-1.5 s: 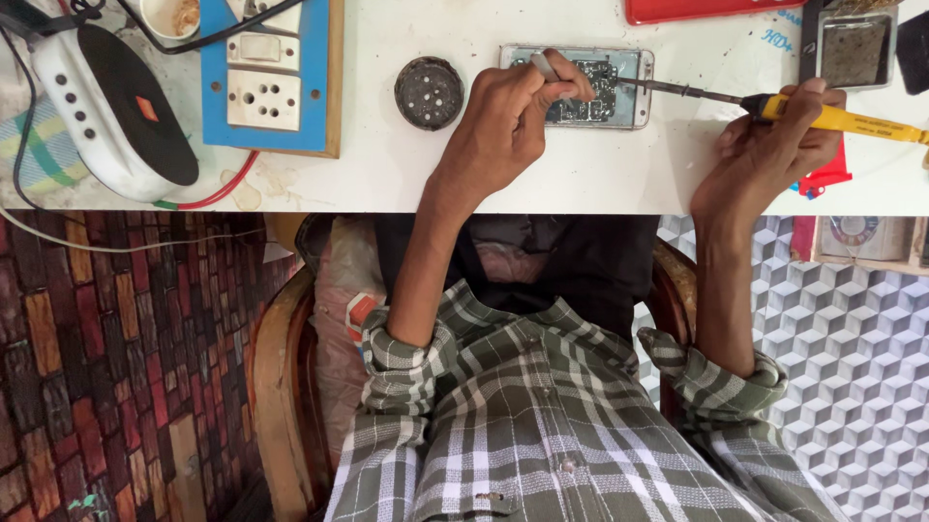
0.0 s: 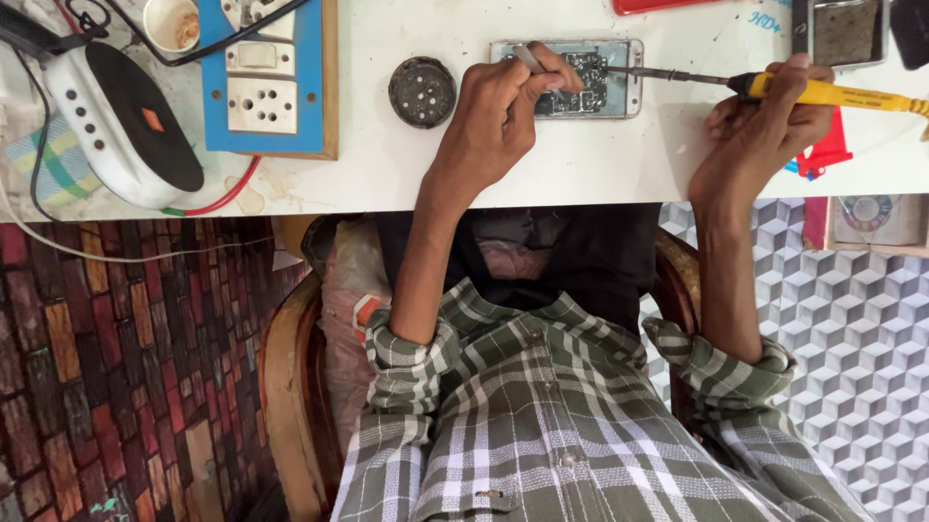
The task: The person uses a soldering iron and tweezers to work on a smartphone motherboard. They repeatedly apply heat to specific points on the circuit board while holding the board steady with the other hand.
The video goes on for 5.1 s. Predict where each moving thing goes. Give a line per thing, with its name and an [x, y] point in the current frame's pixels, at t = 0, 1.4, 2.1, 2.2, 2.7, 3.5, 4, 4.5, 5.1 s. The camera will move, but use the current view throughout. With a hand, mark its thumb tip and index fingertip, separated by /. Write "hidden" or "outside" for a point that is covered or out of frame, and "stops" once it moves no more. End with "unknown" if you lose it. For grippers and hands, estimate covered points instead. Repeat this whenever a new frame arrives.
yellow soldering iron: [764, 86] [762, 91] [760, 92] [760, 93] [760, 97] [760, 93] [879, 45] [881, 93] [771, 82]
left hand: [544, 71]/[563, 84] [532, 73]/[550, 85] [536, 73]/[556, 81] [538, 72]/[558, 80] [530, 71]/[546, 77] [528, 72]/[546, 75] [540, 64]/[541, 75] [540, 72]/[561, 78] [547, 74]/[561, 83]
right hand: [807, 74]/[782, 87] [803, 74]/[782, 90] [803, 73]/[784, 89] [804, 73]/[784, 94] [804, 80]/[782, 99] [801, 72]/[787, 91] [881, 48]/[882, 32] outside/[888, 94] [811, 63]/[773, 89]

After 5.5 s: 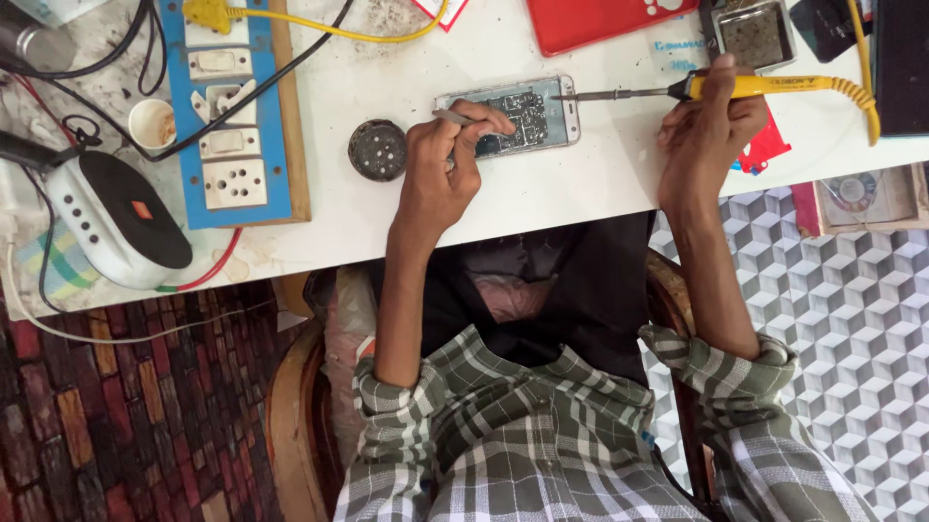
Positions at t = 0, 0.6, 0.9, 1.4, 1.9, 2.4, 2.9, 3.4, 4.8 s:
yellow soldering iron: [703, 87] [686, 96] [689, 95] [688, 98] [691, 99] [690, 99] [689, 104] [693, 107] [687, 100]
left hand: [476, 123]/[494, 128] [478, 122]/[487, 128] [477, 118]/[491, 126] [473, 123]/[489, 128] [468, 121]/[486, 125] [475, 116]/[491, 122] [473, 119]/[484, 126] [476, 120]/[476, 132] [470, 133]/[484, 137]
right hand: [731, 62]/[719, 87] [716, 70]/[696, 91] [715, 66]/[698, 88] [714, 76]/[700, 96] [717, 75]/[710, 97] [714, 74]/[709, 93] [710, 79]/[706, 100] [715, 79]/[715, 100] [712, 70]/[697, 97]

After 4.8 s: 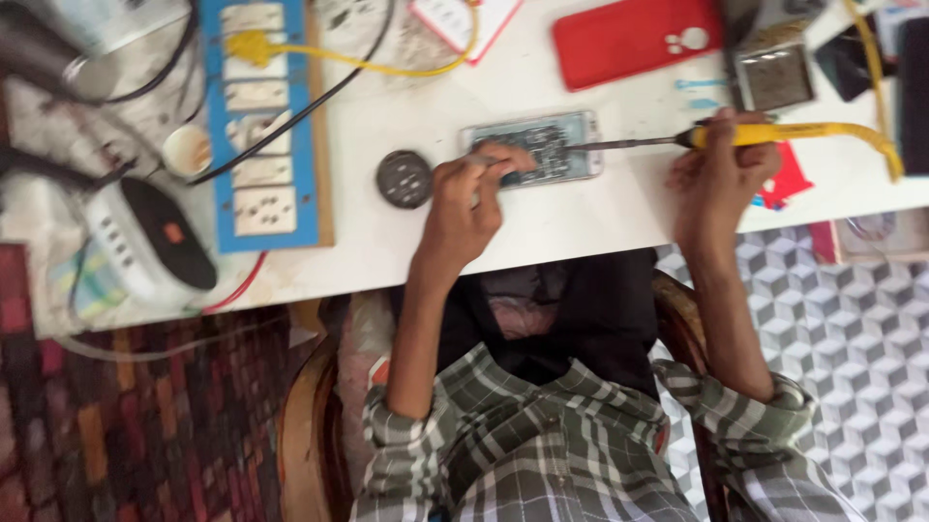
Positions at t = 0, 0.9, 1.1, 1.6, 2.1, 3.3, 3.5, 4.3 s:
left hand: [491, 166]/[505, 171] [481, 175]/[492, 172] [481, 173]/[492, 173] [481, 178]/[494, 171] [483, 166]/[482, 173] [484, 163]/[492, 174] stops
right hand: [733, 108]/[717, 133] [734, 121]/[733, 141] [727, 127]/[724, 141] [718, 117]/[716, 138] [707, 118]/[708, 140] [715, 108]/[710, 131] [720, 110]/[714, 132] [712, 109]/[707, 132]

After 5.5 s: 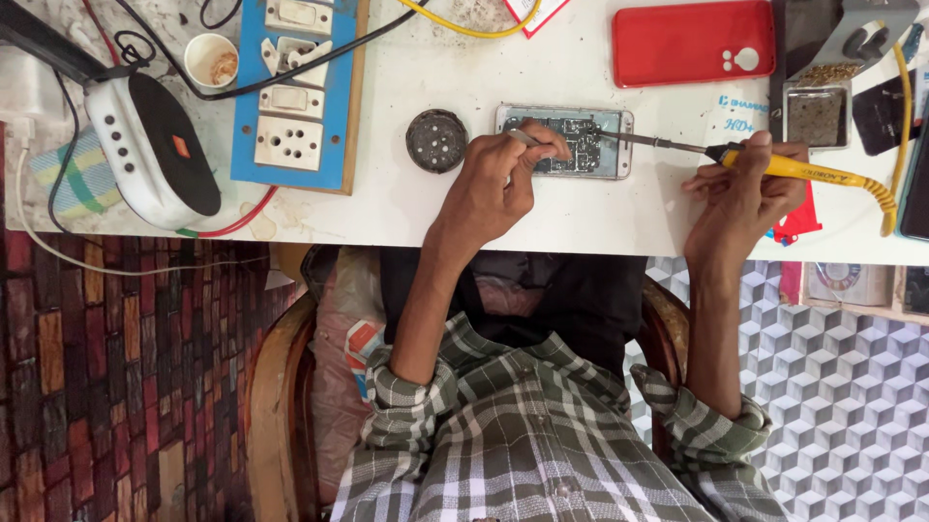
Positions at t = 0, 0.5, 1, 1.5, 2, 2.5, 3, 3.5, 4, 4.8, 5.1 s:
left hand: [531, 148]/[540, 161] [533, 148]/[535, 161] [529, 149]/[545, 160] [530, 149]/[545, 158] [527, 153]/[549, 160] [531, 149]/[544, 157] [531, 148]/[544, 161] [531, 147]/[545, 160] [533, 149]/[551, 156] [531, 151]/[551, 159] [531, 152]/[558, 154]
right hand: [770, 138]/[756, 158] [774, 140]/[758, 159] [773, 143]/[762, 159] [776, 141]/[764, 156] [775, 138]/[760, 159] [773, 140]/[756, 163] [772, 139]/[759, 163] [777, 145]/[774, 158] [779, 143]/[770, 160] [777, 141]/[767, 161] [786, 148]/[776, 161]

